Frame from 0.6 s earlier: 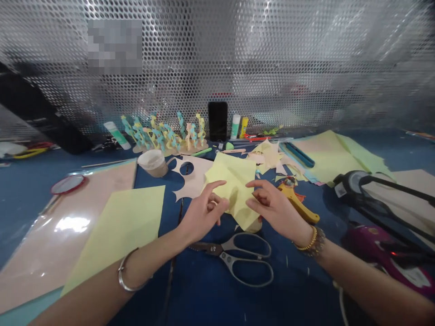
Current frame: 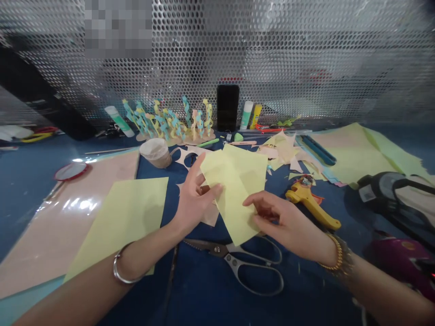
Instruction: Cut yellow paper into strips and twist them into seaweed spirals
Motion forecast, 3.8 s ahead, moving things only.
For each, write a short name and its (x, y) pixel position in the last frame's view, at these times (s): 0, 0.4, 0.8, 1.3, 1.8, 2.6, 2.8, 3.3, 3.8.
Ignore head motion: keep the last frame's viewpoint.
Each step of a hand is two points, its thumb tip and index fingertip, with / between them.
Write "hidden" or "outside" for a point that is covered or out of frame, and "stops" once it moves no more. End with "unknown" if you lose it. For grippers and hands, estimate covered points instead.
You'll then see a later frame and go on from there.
small yellow paper piece: (233, 201) (242, 221) (243, 188) (244, 209) (245, 211) (239, 191) (238, 190) stops
left hand: (224, 184)/(202, 154) (232, 194)/(202, 158) (225, 191)/(213, 163) (241, 206)/(245, 198) (239, 203)/(242, 217) (225, 189)/(234, 200) (226, 191)/(230, 206) (224, 191)/(233, 199) (225, 189)/(234, 195)
right hand: (255, 219)/(244, 210) (266, 214)/(244, 211) (255, 204)/(262, 214) (253, 206)/(260, 210) (253, 208)/(265, 216) (253, 203)/(259, 212) (255, 201)/(261, 210) (257, 200)/(257, 202) (246, 213)/(249, 223)

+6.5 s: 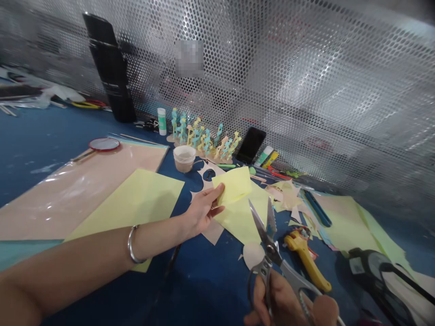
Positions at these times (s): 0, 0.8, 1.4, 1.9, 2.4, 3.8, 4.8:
silver-handled scissors: (274, 256) (277, 256) (280, 256) (282, 255) (280, 253) stops
small yellow paper piece: (232, 186) (247, 199) (249, 201) (248, 200) (247, 200) (252, 205) (253, 205)
left hand: (225, 184)/(224, 192) (236, 197)/(237, 202) (238, 199)/(237, 206) (237, 199)/(235, 207) (237, 199)/(235, 206) (239, 205)/(239, 209) (241, 206)/(240, 209)

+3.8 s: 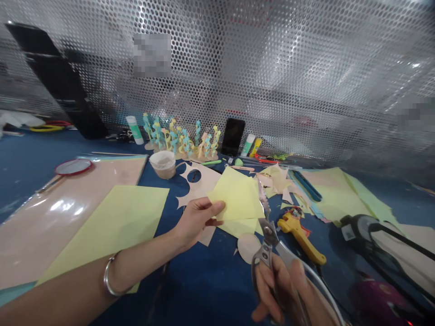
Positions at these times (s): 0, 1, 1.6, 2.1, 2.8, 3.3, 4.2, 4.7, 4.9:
silver-handled scissors: (271, 240) (270, 240) (272, 241) (272, 242) (233, 295) (245, 292) stops
small yellow paper piece: (237, 199) (237, 200) (239, 203) (239, 203) (235, 207) (259, 238) (237, 221) stops
left hand: (224, 203)/(225, 206) (225, 203)/(227, 206) (227, 205)/(224, 214) (226, 205)/(225, 213) (209, 185)/(203, 189) (255, 230)/(252, 243) (241, 238)/(239, 236) (244, 245)/(245, 237) (241, 235)/(236, 239)
right hand: (292, 255)/(268, 290) (283, 256)/(270, 290) (285, 253)/(269, 288) (281, 256)/(274, 292) (257, 304)/(244, 283) (271, 226)/(267, 205) (248, 252)/(242, 248) (248, 248)/(249, 247) (248, 250)/(246, 246)

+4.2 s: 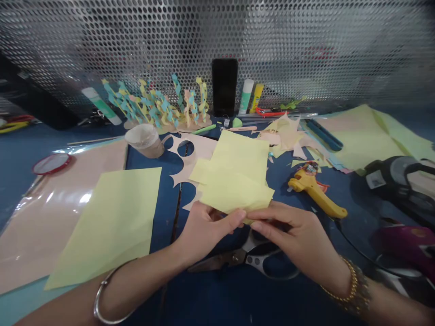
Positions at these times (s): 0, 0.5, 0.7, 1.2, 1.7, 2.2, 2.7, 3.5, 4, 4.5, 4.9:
small yellow paper piece: (237, 192) (237, 193) (239, 193) (233, 187) (229, 192) (228, 197) (226, 196) stops
left hand: (243, 209)/(241, 207) (248, 217)/(249, 207) (243, 206)/(238, 211) (231, 197)/(219, 188) (225, 233)/(238, 217) (224, 236)/(234, 224) (222, 231)/(231, 222) (221, 233)/(233, 230) (221, 232)/(233, 228) (222, 232)/(234, 229) (231, 227)/(232, 226)
right hand: (254, 224)/(245, 220) (253, 219)/(254, 217) (253, 221)/(250, 216) (263, 229)/(267, 230) (255, 248)/(247, 243) (241, 235)/(240, 231) (239, 230)/(238, 222) (240, 222)/(236, 222) (239, 222)/(236, 223) (240, 223)/(238, 225) (240, 224)/(238, 226)

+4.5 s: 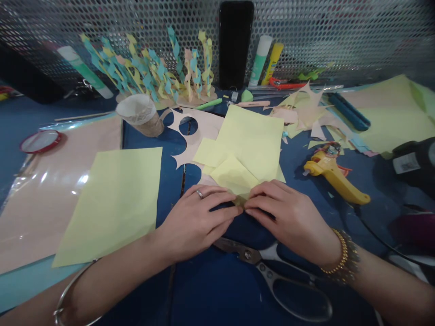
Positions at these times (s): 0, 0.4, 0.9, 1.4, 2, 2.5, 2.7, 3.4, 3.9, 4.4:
left hand: (230, 216)/(243, 213) (241, 211)/(241, 210) (240, 209)/(239, 209) (241, 208)/(240, 208) (235, 213)/(242, 213) (233, 217)/(245, 214) (232, 217)/(244, 215) (239, 213)/(240, 210) (243, 208)/(239, 205) (240, 209)/(241, 206)

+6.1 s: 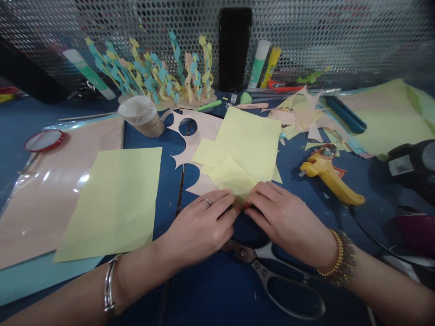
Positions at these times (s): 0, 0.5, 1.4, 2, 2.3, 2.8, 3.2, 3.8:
left hand: (234, 221)/(240, 207) (232, 219)/(242, 208) (235, 211)/(238, 205) (234, 208)/(235, 203) (238, 205)/(236, 202) (230, 222)/(238, 207) (233, 225)/(236, 216) (234, 226)/(235, 216)

